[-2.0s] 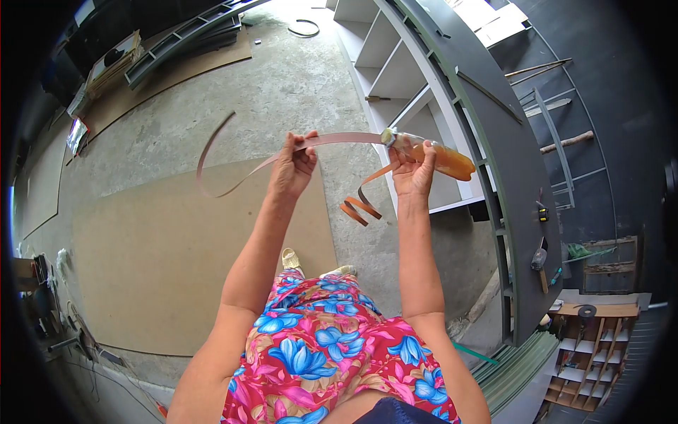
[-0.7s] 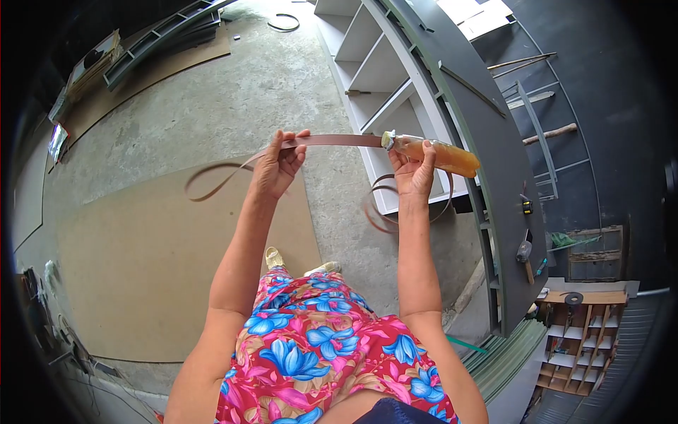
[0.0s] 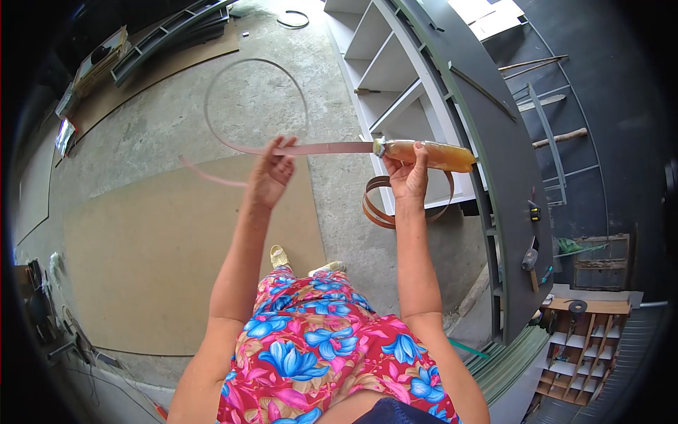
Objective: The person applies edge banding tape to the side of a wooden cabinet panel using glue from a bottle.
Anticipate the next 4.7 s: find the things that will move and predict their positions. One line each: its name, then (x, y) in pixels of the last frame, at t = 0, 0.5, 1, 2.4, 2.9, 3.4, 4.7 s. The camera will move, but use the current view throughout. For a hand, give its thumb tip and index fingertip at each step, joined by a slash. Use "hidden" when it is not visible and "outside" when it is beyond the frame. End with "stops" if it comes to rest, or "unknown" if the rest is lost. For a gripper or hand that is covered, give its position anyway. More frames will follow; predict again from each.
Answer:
brown edge banding strip: (328, 148) (340, 157) (339, 175) (303, 190) (308, 170) (360, 179) (464, 197)
plastic bottle of amber glue: (427, 155) (412, 159) (427, 176) (435, 176) (444, 185) (471, 201) (508, 222)
left hand: (268, 146)/(280, 138) (326, 152)/(337, 152) (293, 150)/(301, 158) (189, 197)/(193, 195) (152, 172)/(169, 158) (244, 195)/(262, 190) (448, 187)/(450, 193)
right hand: (418, 145)/(412, 143) (401, 152)/(393, 149) (418, 168)/(411, 166) (427, 169)/(421, 166) (440, 177)/(432, 175) (469, 192)/(460, 190) (506, 213)/(496, 211)

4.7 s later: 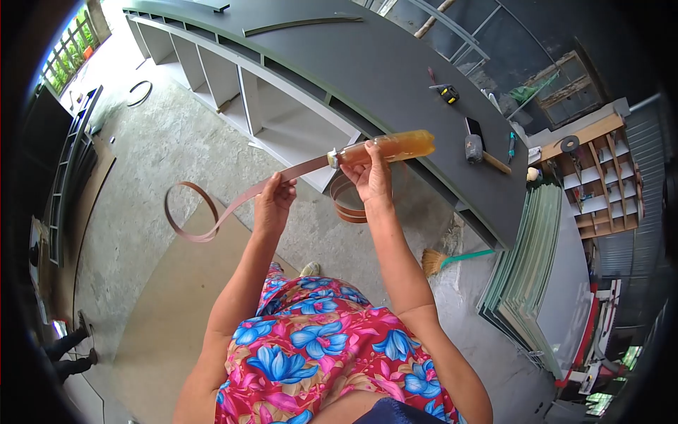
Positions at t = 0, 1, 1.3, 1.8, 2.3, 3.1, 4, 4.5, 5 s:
brown edge banding strip: (302, 169) (302, 150) (304, 152) (325, 161) (332, 165) (319, 163) (303, 157) (334, 167) (347, 165)
plastic bottle of amber glue: (386, 148) (442, 167) (441, 171) (404, 169) (410, 172) (442, 183) (441, 185) (425, 183) (436, 192)
left hand: (276, 175)/(284, 178) (215, 151)/(219, 153) (215, 151)/(223, 150) (302, 159)/(312, 154) (299, 163)/(308, 160) (241, 162)/(247, 158) (208, 150)/(213, 148) (294, 165)/(305, 157) (304, 156)/(310, 152)
right hand: (370, 143)/(364, 145) (433, 154)/(428, 157) (435, 159)/(426, 163) (400, 157)/(390, 162) (406, 160)/(396, 163) (441, 168)/(430, 170) (440, 171)/(429, 173) (421, 167)/(411, 171) (435, 177)/(423, 178)

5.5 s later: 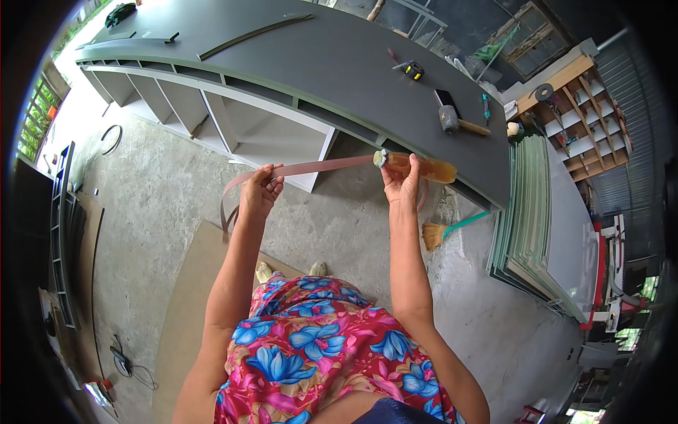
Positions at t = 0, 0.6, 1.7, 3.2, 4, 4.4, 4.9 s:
brown edge banding strip: (318, 166) (317, 162) (313, 163) (219, 179) (262, 166) (285, 166) (297, 193)
plastic bottle of amber glue: (417, 166) (425, 166) (450, 178) (495, 137) (505, 134) (497, 139) (497, 139)
left hand: (266, 170)/(271, 166) (252, 166)/(256, 162) (202, 167)/(205, 162) (213, 176)/(217, 170) (257, 165)/(261, 162) (278, 169)/(280, 168) (294, 198)/(297, 198)
right hand: (416, 153)/(404, 156) (422, 154)/(411, 154) (450, 165)/(437, 164) (504, 144)/(492, 130) (505, 147)/(499, 132) (488, 140)/(476, 133) (339, 145)/(329, 151)

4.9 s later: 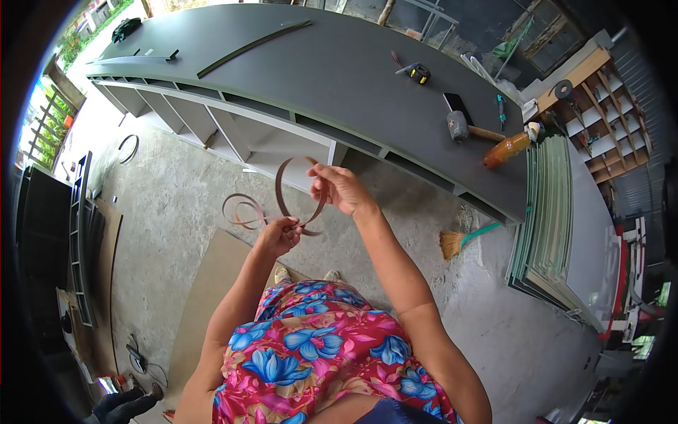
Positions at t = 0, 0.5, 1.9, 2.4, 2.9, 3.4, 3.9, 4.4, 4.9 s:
brown edge banding strip: (288, 215) (311, 222) (404, 182) (408, 173) (381, 163) (366, 141) (370, 141) (375, 143) (385, 147)
left hand: (290, 218)/(293, 218) (243, 201)/(242, 204) (261, 142)/(268, 134) (267, 129)/(273, 121) (276, 126)/(277, 118) (284, 113)/(285, 108) (291, 110)/(291, 107) (297, 109)/(294, 105) (298, 109)/(296, 107)
right hand: (325, 167)/(317, 173) (448, 222)/(442, 217) (520, 227)/(520, 227) stops

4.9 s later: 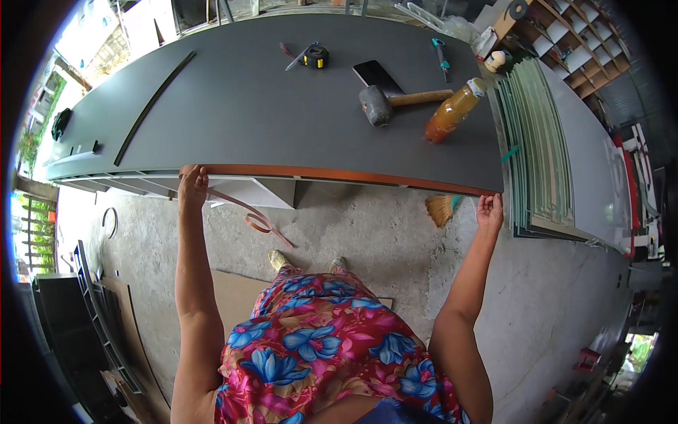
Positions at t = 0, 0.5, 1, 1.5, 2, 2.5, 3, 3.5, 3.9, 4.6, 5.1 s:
brown edge banding strip: (291, 171) (295, 171) (307, 169) (308, 165) (309, 165) (283, 158) (277, 160) (280, 160) (294, 159) (321, 159) (326, 159)
left hand: (196, 166)/(195, 163) (194, 166)/(196, 164) (191, 168)/(190, 165) (192, 160)/(191, 159) (191, 159)/(190, 159) (191, 147)/(189, 147) (200, 156)/(196, 165) (204, 156)/(194, 155) (255, 157)/(202, 157) (258, 160)/(204, 156) (263, 160)/(210, 153)
right hand: (497, 193)/(498, 192) (497, 192)/(497, 191) (511, 190)/(513, 189) (503, 181)/(508, 181) (499, 181)/(505, 180) (499, 181)/(504, 179) (500, 180)/(504, 179) (498, 180)/(505, 180) (499, 180)/(503, 181) (502, 180)/(506, 180) (505, 180)/(506, 180)

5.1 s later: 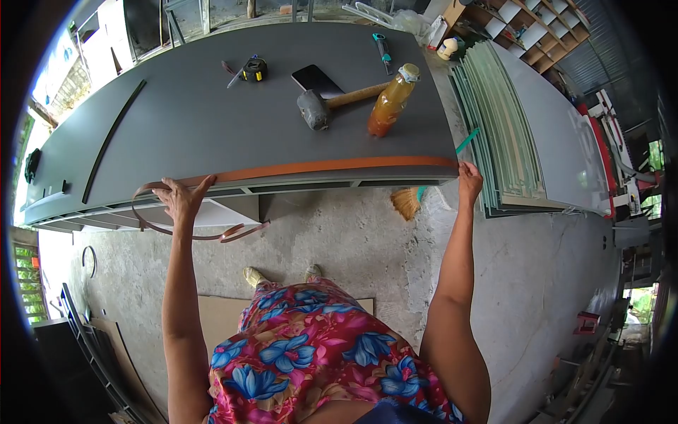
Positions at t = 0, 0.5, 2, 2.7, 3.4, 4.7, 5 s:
brown edge banding strip: (270, 171) (267, 171) (232, 175) hidden hidden (263, 170) (263, 170)
rubber mallet with wooden handle: (328, 104) (328, 104) (159, 117) (480, 165) (457, 171) (415, 170) (397, 171)
right hand: (461, 164)/(462, 163) (459, 156)/(459, 154) (196, 115)/(196, 99) (470, 190)/(482, 176) (453, 190)/(464, 175) (415, 191)/(426, 174) (398, 193)/(408, 174)

